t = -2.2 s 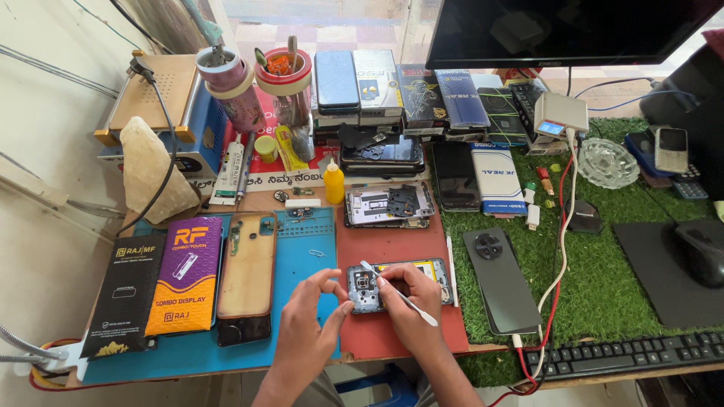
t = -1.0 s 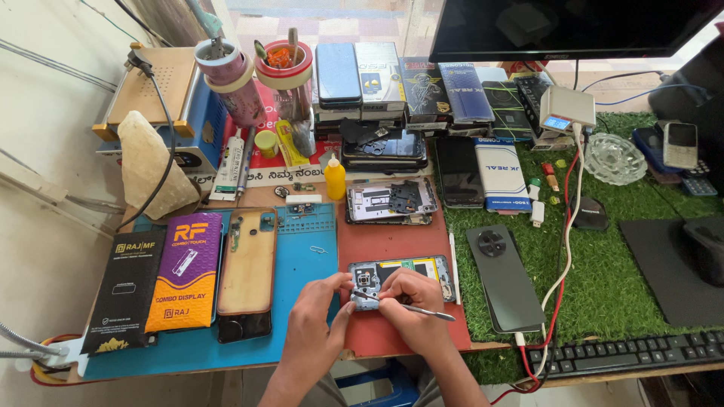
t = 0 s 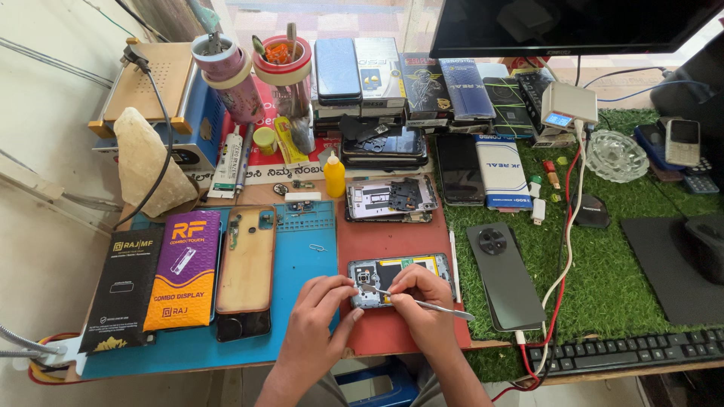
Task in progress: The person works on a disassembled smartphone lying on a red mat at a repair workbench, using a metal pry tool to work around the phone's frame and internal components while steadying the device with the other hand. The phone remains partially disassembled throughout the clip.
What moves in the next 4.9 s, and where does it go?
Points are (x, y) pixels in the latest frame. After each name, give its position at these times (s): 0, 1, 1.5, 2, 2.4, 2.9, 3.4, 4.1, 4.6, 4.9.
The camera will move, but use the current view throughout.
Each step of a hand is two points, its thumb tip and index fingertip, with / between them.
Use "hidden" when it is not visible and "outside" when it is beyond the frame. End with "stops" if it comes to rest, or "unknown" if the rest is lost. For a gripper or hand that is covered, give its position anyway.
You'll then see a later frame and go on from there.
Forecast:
left hand: (357, 313)/(352, 293) (350, 307)/(344, 304) (329, 300)/(327, 294) (304, 315)/(319, 286) (314, 304)/(308, 301) (321, 297)/(305, 316) (325, 301)/(325, 298) (332, 307)/(323, 299) (307, 296)/(297, 323) (315, 295)/(318, 286)

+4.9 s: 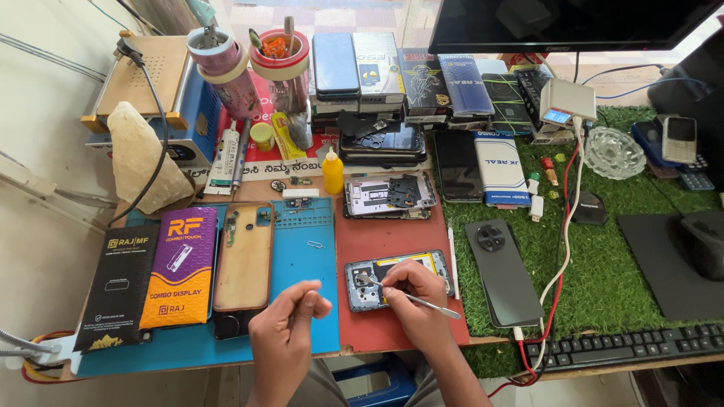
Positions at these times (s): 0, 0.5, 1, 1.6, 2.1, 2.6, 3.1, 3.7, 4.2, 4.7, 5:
metal pry tool: (411, 296) (411, 296) (408, 297) (390, 298) (393, 304) (390, 299) (394, 303) (397, 303) (395, 301) (406, 295) (407, 294)
left hand: (313, 292)/(316, 284) (322, 292)/(314, 306) (322, 283)/(317, 273) (314, 291)/(320, 274) (322, 280)/(312, 290) (318, 276)/(310, 278) (316, 275)/(309, 272) (314, 276)/(307, 261) (316, 280)/(320, 274) (324, 278)/(319, 271) (323, 273)/(309, 279)
right hand: (388, 288)/(389, 287) (386, 286)/(388, 284) (384, 287)/(386, 285) (371, 292)/(377, 285) (372, 296)/(381, 293) (371, 292)/(379, 288) (372, 295)/(382, 292) (374, 296)/(384, 295) (373, 293)/(381, 290) (387, 286)/(390, 288) (387, 287)/(390, 286)

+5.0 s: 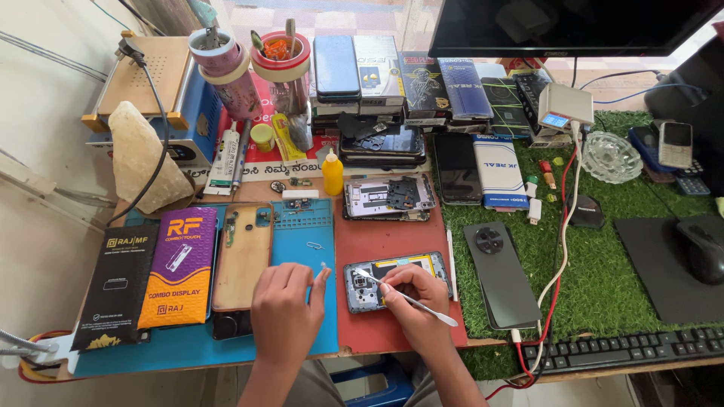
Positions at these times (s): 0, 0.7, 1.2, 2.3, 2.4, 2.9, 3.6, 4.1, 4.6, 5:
metal pry tool: (405, 296) (405, 297) (404, 298) (437, 293) (428, 284) (491, 323) (505, 308) (486, 299) (493, 294) (473, 289)
left hand: (322, 274)/(307, 280) (311, 273)/(313, 259) (313, 276)/(302, 271) (344, 281)/(343, 274) (359, 308)/(339, 279) (366, 313)/(348, 261) (375, 312)/(352, 264) stops
right hand: (386, 289)/(388, 288) (385, 288)/(387, 288) (383, 288)/(386, 286) (425, 276)/(420, 265) (411, 277)/(407, 266) (464, 314)/(459, 303) (479, 302)/(471, 303) (460, 300)/(453, 300) (471, 294)/(465, 296) (457, 292)/(450, 294)

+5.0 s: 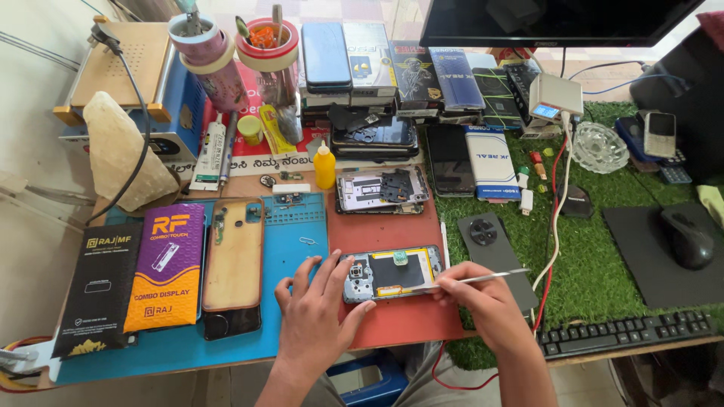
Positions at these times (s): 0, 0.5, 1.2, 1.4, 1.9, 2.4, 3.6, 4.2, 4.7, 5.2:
metal pry tool: (466, 280) (490, 289) (472, 283) (486, 290) (473, 275) (487, 287) (477, 282) (471, 286) stops
right hand: (450, 283)/(444, 286) (466, 286)/(458, 288) (454, 283)/(446, 286) (463, 287)/(456, 290) (450, 278)/(449, 286) (463, 284)/(456, 289) (449, 282)/(444, 287) stops

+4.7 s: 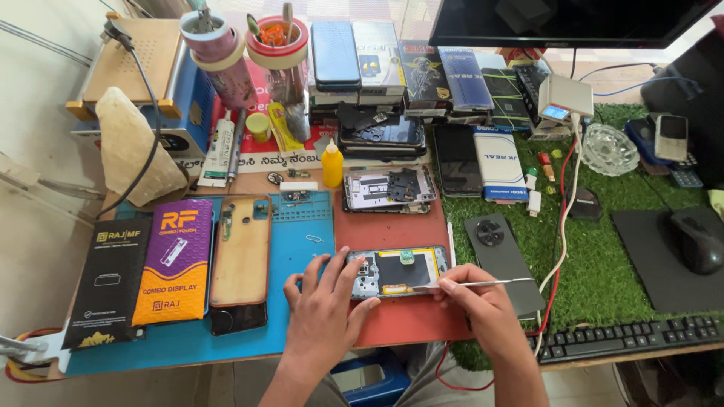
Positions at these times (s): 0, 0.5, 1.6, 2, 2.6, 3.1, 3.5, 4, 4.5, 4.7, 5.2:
metal pry tool: (472, 284) (472, 284) (480, 280) (459, 278) (461, 277) (474, 282) (470, 284) (469, 285) (460, 292) (452, 292) (444, 289)
right hand: (448, 282)/(440, 288) (451, 284)/(443, 288) (457, 278)/(451, 285) (435, 281)/(431, 288) (438, 277)/(434, 286) (449, 279)/(444, 286) (447, 281)/(441, 288) (446, 281)/(438, 287) (438, 288)/(431, 294) (428, 289)/(423, 294) (419, 287)/(414, 293)

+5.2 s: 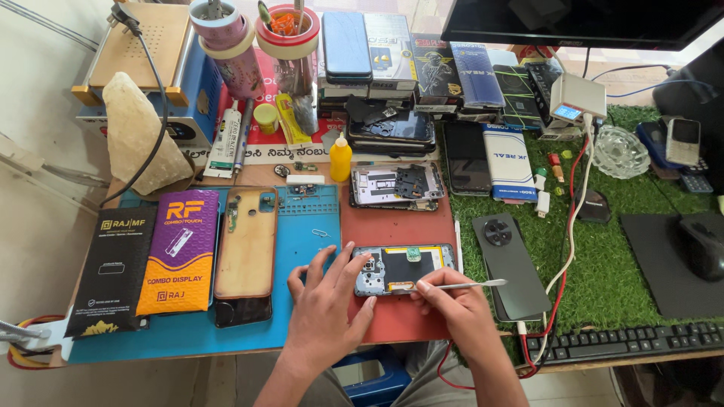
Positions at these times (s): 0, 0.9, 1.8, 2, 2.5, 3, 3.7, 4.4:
metal pry tool: (448, 287) (441, 288) (433, 289) (429, 288) (440, 291) (443, 288) (447, 291) (444, 298)
right hand: (424, 284)/(418, 291) (418, 284)/(410, 291) (408, 285)/(404, 293) (404, 285)/(400, 293) (416, 288)/(411, 295) (421, 282)/(414, 290) (419, 283)/(415, 290) (417, 290)/(412, 298)

